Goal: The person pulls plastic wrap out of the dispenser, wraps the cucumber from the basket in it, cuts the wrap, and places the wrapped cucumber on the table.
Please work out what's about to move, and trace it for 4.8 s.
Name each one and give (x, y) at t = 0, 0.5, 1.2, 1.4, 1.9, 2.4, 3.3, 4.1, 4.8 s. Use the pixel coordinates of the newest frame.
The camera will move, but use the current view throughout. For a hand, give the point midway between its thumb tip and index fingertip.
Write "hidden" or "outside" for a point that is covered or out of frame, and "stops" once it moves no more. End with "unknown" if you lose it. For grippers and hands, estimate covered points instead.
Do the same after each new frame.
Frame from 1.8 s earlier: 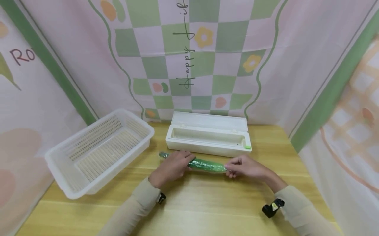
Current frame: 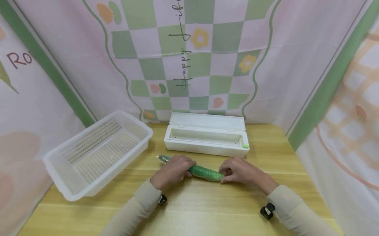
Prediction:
plastic-wrapped green cucumber: (192, 169) (194, 167) (202, 163) (204, 163) (207, 164) (207, 164) (208, 162) (205, 168) (202, 170)
left hand: (202, 171) (203, 168) (196, 161) (188, 159) (187, 161) (188, 154) (190, 159) (188, 168) (184, 174)
right hand: (227, 179) (222, 173) (225, 168) (227, 168) (229, 168) (229, 168) (229, 166) (227, 168) (223, 170)

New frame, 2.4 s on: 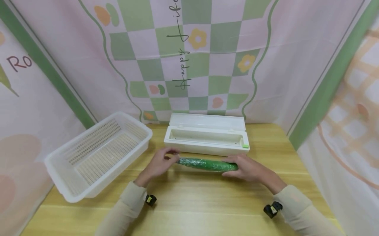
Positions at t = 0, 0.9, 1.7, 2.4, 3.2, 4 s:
plastic-wrapped green cucumber: (207, 165) (208, 162) (204, 168) (202, 171) (200, 174) (200, 176)
left hand: (188, 155) (190, 159) (188, 169) (184, 175) (181, 172) (183, 165)
right hand: (228, 169) (229, 167) (227, 169) (223, 171) (219, 177) (221, 173)

